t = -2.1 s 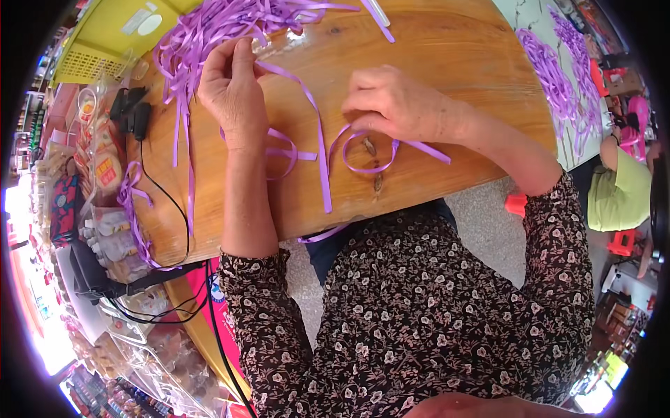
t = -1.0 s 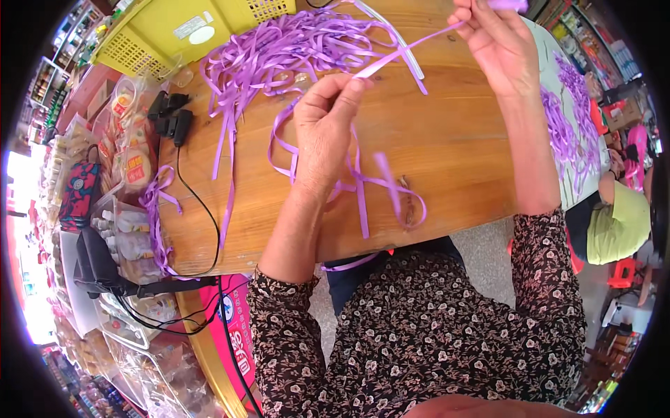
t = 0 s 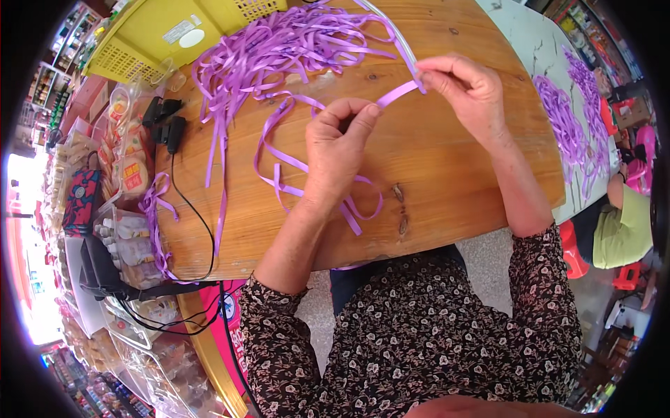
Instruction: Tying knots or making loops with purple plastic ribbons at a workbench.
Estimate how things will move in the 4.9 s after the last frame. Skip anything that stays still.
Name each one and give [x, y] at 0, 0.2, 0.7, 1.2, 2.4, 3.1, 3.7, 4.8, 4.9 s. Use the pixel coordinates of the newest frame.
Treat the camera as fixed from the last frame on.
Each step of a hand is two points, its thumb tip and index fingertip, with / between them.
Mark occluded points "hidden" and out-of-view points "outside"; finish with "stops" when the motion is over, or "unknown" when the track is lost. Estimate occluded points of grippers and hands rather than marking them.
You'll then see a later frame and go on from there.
purple ribbon: [392, 96] [393, 98] [387, 109] [395, 111] [378, 109] [390, 131] [385, 117] [392, 114] [393, 115]
left hand: [375, 109]/[379, 107] [375, 111]/[378, 113] [375, 115]/[372, 115] [384, 109]/[381, 105] [375, 112]/[380, 114] [386, 128]/[386, 127] [386, 121]/[382, 118] [388, 119]/[387, 114] [388, 119]/[389, 115]
right hand: [427, 80]/[420, 66] [427, 81]/[418, 59] [411, 113]/[403, 102] [407, 125]/[391, 115] [388, 122]/[380, 105] [408, 134]/[396, 124] [404, 119]/[404, 114] [405, 108]/[402, 113] [406, 106]/[403, 112]

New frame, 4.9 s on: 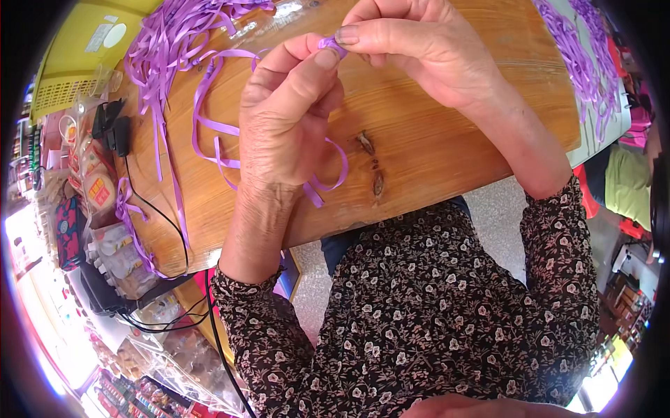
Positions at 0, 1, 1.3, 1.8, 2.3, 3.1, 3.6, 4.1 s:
purple ribbon: [331, 45] [316, 48] [328, 42] [326, 44] [318, 40] [338, 46] stops
left hand: [324, 52]/[327, 46] [315, 48]/[317, 46] [321, 51]/[322, 45] [315, 61]/[322, 44] [310, 53]/[319, 42] [324, 60]/[341, 48] [331, 53]/[339, 44] [317, 48]/[328, 47]
right hand: [348, 29]/[346, 39] [352, 71]/[350, 58] [352, 39]/[349, 38] [351, 34]/[342, 36] [356, 32]/[345, 18] [370, 61]/[367, 53] [360, 30]/[357, 30] [349, 42]/[318, 7]

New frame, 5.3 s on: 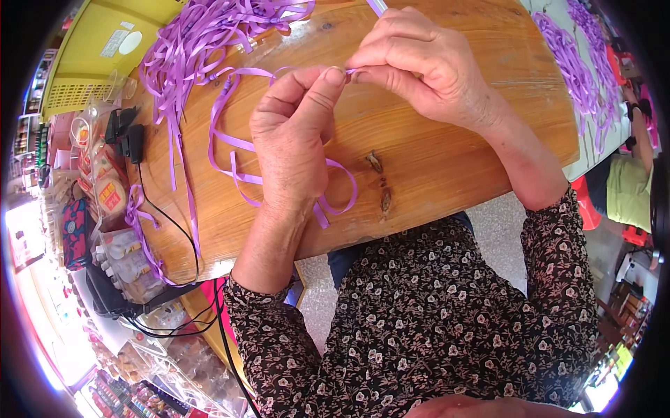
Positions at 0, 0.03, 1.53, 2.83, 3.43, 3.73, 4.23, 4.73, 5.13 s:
purple ribbon: [351, 72] [352, 72] [301, 40] [319, 34] [312, 31] [276, 77] [341, 73] [339, 58] [339, 63]
left hand: [333, 74]/[339, 76] [335, 74]/[339, 76] [200, 76]/[219, 28] [171, 85]/[146, 95] [255, 68]/[248, 54] [347, 62]/[348, 42] [323, 57]/[320, 42] [316, 68]/[318, 65] [315, 74]/[315, 68]
right hand: [361, 85]/[352, 55] [362, 83]/[353, 54] [408, 7]/[388, 3] [399, 15]/outside [403, 18]/[391, 11] [368, 82]/[355, 71] [370, 68]/[360, 56] [388, 27]/[381, 14] [372, 57]/[350, 36]

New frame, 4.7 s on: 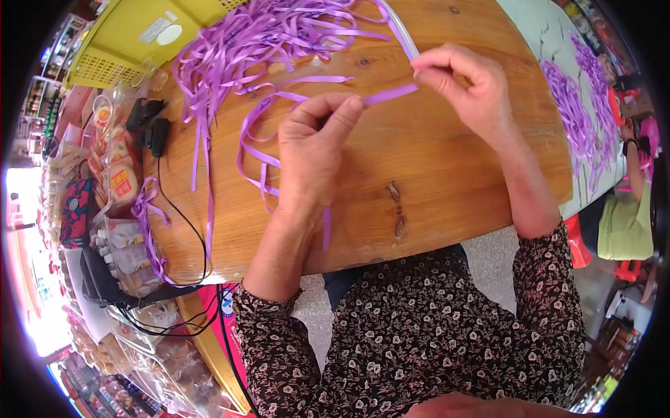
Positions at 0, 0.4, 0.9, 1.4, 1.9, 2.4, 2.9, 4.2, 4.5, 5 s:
purple ribbon: [379, 97] [378, 102] [375, 105] [394, 98] [383, 102] [378, 103] [376, 107] [392, 119] [386, 118] [379, 113]
left hand: [359, 103]/[359, 100] [356, 108]/[356, 102] [357, 105]/[356, 102] [388, 111]/[387, 104] [392, 112]/[388, 108] [387, 110]/[387, 107] [377, 110]/[382, 102] [391, 122]/[390, 118] [388, 121]/[384, 113] [382, 116]/[375, 110]
right hand: [422, 76]/[418, 63] [406, 101]/[394, 81] [404, 111]/[397, 102] [410, 112]/[389, 94] [403, 112]/[387, 98] [391, 113]/[382, 91] [395, 113]/[380, 99] [404, 113]/[402, 97] [402, 111]/[401, 100] [400, 119]/[402, 115]

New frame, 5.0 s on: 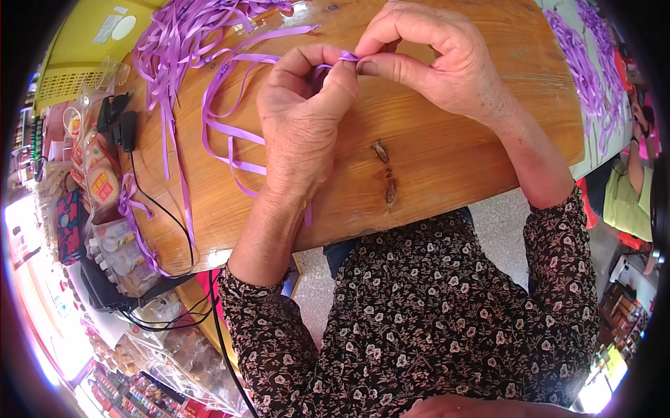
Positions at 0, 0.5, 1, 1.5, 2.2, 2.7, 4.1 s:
left hand: [353, 61]/[345, 55] [358, 63]/[349, 51] [364, 65]/[356, 55] [341, 65]/[346, 52] [343, 63]/[354, 52] [332, 61]/[346, 54] [330, 66]/[343, 63]
right hand: [375, 62]/[377, 56] [374, 45]/[374, 47] [390, 63]/[381, 60] [376, 46]/[373, 48] [371, 48]/[368, 52] [388, 56]/[395, 50] [372, 54]/[362, 36]

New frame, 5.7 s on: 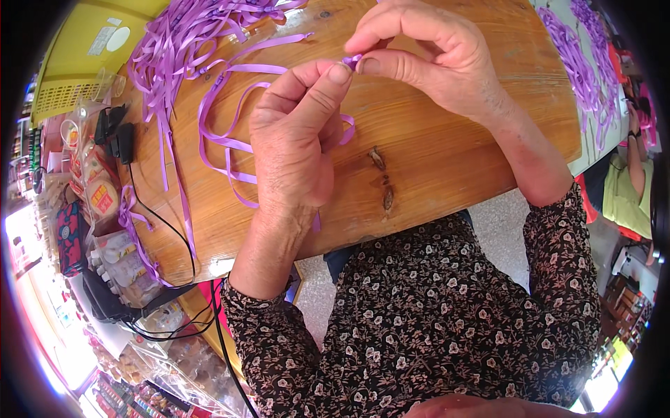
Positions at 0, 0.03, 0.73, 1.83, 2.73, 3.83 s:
purple ribbon: [351, 62] [355, 60] [355, 61] [318, 94] [357, 66] [328, 55]
left hand: [332, 69]/[339, 68] [335, 68]/[342, 67] [341, 69]/[346, 68] [348, 73]/[349, 72] [339, 74]/[336, 70] [242, 75]/[239, 67]
right hand: [371, 59]/[367, 47] [372, 61]/[371, 54] [391, 48]/[388, 42] [376, 58]/[365, 51] [382, 51]/[386, 49] outside

